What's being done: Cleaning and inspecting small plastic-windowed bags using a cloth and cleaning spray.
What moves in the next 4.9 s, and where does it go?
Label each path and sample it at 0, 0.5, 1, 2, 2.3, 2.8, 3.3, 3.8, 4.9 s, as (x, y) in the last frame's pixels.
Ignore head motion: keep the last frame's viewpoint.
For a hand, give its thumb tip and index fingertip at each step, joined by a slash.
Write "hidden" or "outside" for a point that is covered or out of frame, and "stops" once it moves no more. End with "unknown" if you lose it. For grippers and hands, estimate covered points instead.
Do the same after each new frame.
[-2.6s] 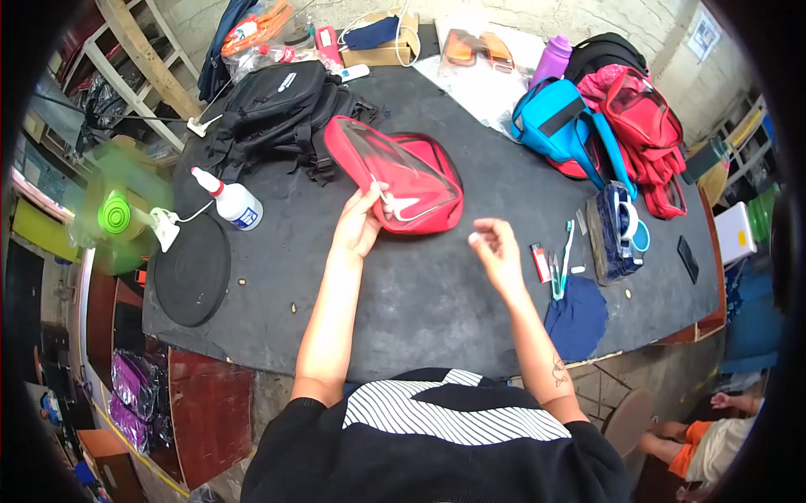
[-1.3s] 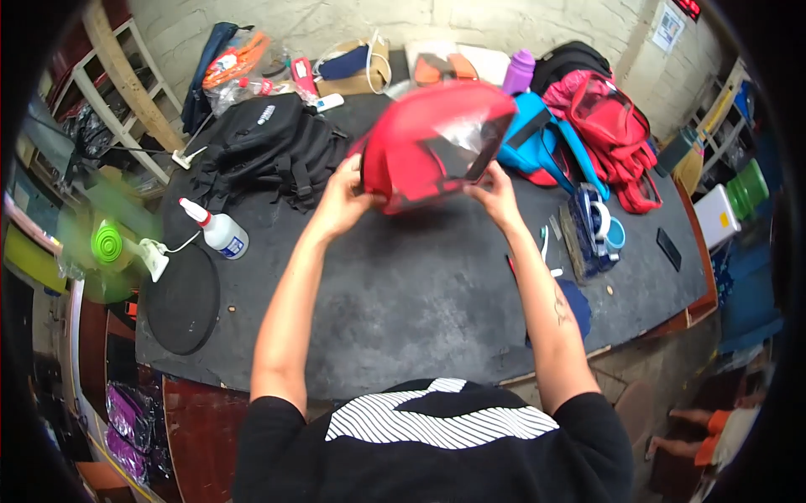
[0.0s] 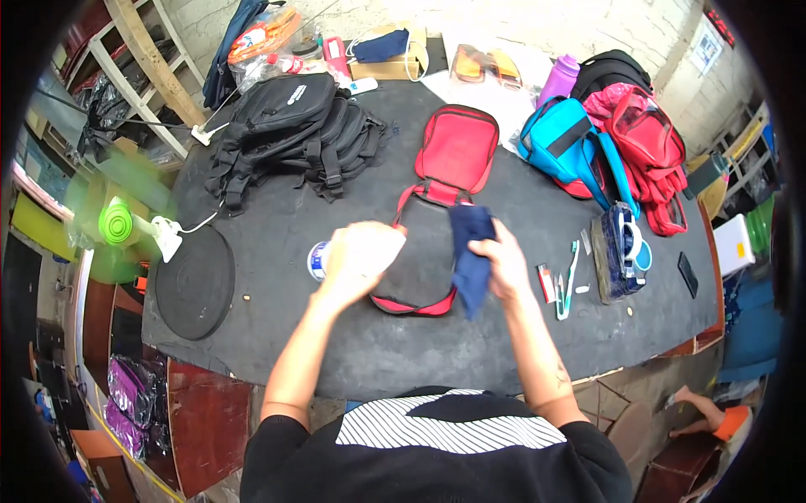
red pouch with clear plastic window: (441, 201) (441, 201) (441, 201) (432, 188) (431, 188) (430, 197) (430, 197) (430, 197) (423, 184)
white spray bottle with red nozzle: (338, 255) (345, 244) (284, 232) (284, 232) (284, 232) (284, 232) (338, 237) (321, 221) (302, 231)
navy blue cloth: (471, 255) (436, 257) (486, 220) (438, 233) (434, 275) (428, 279) (411, 213) (435, 217) (432, 230)
left hand: (377, 257)/(392, 237) (369, 234)/(365, 212) (367, 263)/(356, 236) (378, 283)/(382, 246) (373, 280)/(376, 245) (340, 263)/(305, 254) (381, 238)/(389, 217) (331, 200)/(311, 178) (375, 284)/(381, 250)
right hand: (472, 245)/(469, 219) (456, 227)/(438, 227) (499, 194)/(494, 189) (401, 232)/(406, 202) (405, 291)/(420, 259) (416, 275)/(409, 263) (427, 195)/(407, 192) (456, 195)/(442, 193) (393, 234)/(401, 206)

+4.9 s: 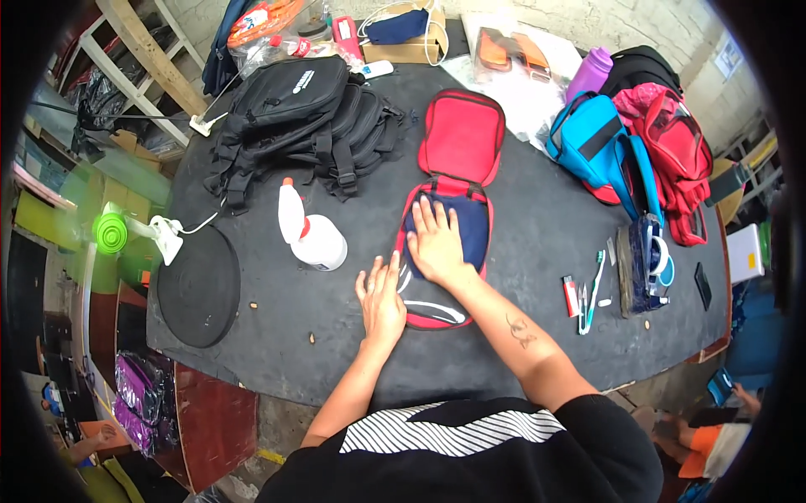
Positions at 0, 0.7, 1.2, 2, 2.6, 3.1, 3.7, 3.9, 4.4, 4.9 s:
red pouch with clear plastic window: (453, 195) (455, 203) (471, 229) (451, 230) (465, 223) (468, 227) (471, 230) (467, 227) (472, 225) (472, 237)
navy blue cloth: (453, 233) (456, 242) (464, 312) (481, 252) (485, 243) (478, 246) (467, 224) (467, 260) (473, 270) (590, 286)
left hand: (391, 290)/(398, 254) (389, 287)/(388, 252) (398, 280)/(398, 255) (412, 192)/(404, 187) (441, 188)/(431, 173) (437, 194)/(428, 176) (428, 197)/(423, 181) (421, 201)/(416, 182) (423, 199)/(413, 181) (323, 221)/(271, 215)
right hand: (411, 236)/(419, 204) (421, 251)/(424, 219) (464, 340)/(453, 327) (452, 281)/(458, 230) (470, 243)/(462, 218) (463, 247)/(463, 224) (442, 233)/(454, 202) (434, 259)/(461, 231) (440, 275)/(452, 240) (598, 275)/(595, 266)

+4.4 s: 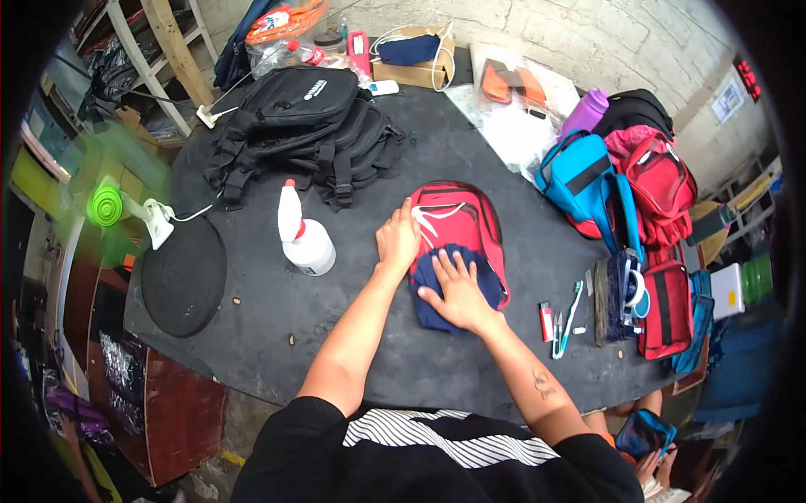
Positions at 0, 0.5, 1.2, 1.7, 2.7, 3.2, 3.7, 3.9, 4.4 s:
white spray bottle with red nozzle: (305, 241) (305, 241) (358, 276) (297, 251) stops
navy blue cloth: (455, 289) (567, 312) (525, 310) (509, 264) (461, 261) (464, 278) (464, 289) (468, 258) (486, 289)
left hand: (413, 218)/(406, 199) (318, 225)/(271, 212) (395, 277)/(398, 264) (307, 256)/(245, 241) (401, 251)/(401, 218) stops
right hand: (422, 291)/(437, 260) (575, 301)/(573, 294) (531, 296)/(532, 285) (517, 244)/(515, 225) (429, 268)/(421, 248) (428, 288)/(425, 259) (435, 268)/(458, 251) (436, 239)/(459, 220) (439, 288)/(454, 262)

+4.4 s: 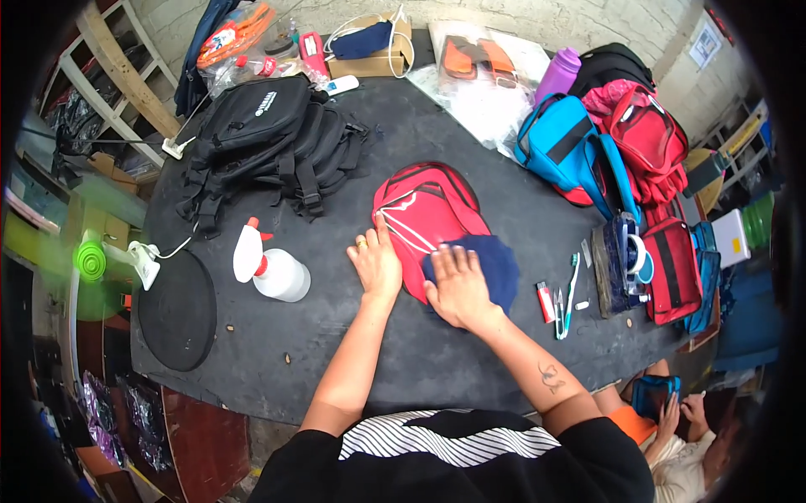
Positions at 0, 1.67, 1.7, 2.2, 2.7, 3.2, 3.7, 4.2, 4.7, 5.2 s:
red pouch with clear plastic window: (431, 231) (432, 235) (433, 235) (457, 217) (442, 240) (436, 236) (441, 243) (447, 266) (450, 286) (444, 277)
navy blue cloth: (476, 275) (477, 301) (478, 301) (574, 298) (516, 304) (462, 304) (464, 319) (549, 232) stops
left hand: (383, 247)/(375, 216) (406, 248)/(374, 223) (405, 248)/(370, 222) (447, 204)/(442, 190) (418, 337)/(425, 323) (419, 341)/(413, 323) (412, 326)/(410, 315) (423, 357)/(422, 341) (416, 301)/(418, 286) (426, 270)/(423, 262)
right hand: (427, 283)/(439, 252) (468, 281)/(470, 270) (483, 279)/(483, 274) (605, 283)/(595, 270) (524, 292)/(521, 273) (425, 312)/(422, 279) (435, 341)/(428, 316) (568, 232)/(582, 208) (552, 313)/(561, 303) (556, 315)/(563, 302)

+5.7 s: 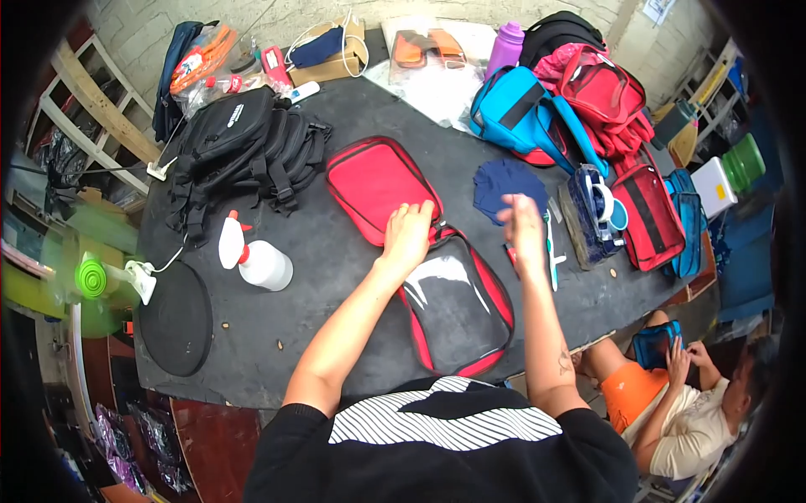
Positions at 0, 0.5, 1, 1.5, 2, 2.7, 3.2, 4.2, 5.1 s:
small metal thread snips: (504, 238) (464, 210) (460, 219) (462, 217) (457, 227) (442, 236) (442, 237) hidden hidden
left hand: (420, 222)/(426, 209) (417, 228)/(418, 215) (420, 226)/(423, 226) (426, 240)/(429, 233) (426, 231)/(426, 233) (428, 232)/(427, 234) (427, 232)/(426, 234) (406, 219)/(407, 222) (416, 223)/(408, 223)
right hand: (511, 199)/(505, 202) (443, 229)/(449, 211) (437, 236)/(442, 223) (441, 234)/(447, 228) (445, 233)/(455, 224) (458, 236)/(456, 230) (456, 237)/(456, 232) (440, 222)/(453, 206) (428, 230)/(447, 219)

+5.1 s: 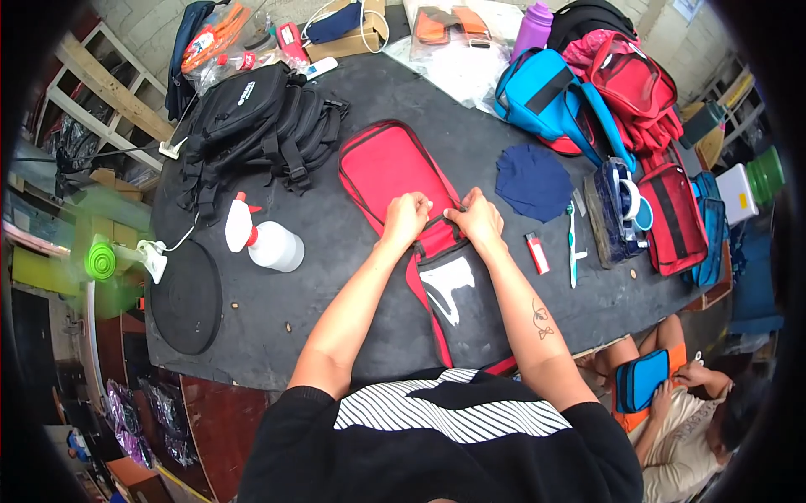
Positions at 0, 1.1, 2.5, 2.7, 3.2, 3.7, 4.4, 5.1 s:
small metal thread snips: hidden (452, 227) (447, 223) (455, 225) hidden hidden (478, 190) (466, 212)
left hand: (435, 207)/(427, 207) (428, 219)/(427, 219) (431, 216)/(429, 215) (405, 212)/(408, 211) (254, 338)/(226, 333) (418, 222)/(415, 219) (445, 214)/(445, 208) (440, 206)/(441, 203)
right hand: (447, 215)/(468, 204) (458, 234)/(461, 221) (450, 231)/(455, 228) (456, 231)/(461, 219) (441, 208)/(461, 201) (469, 203)/(479, 200) (460, 206)/(473, 193) (468, 212)/(473, 204)

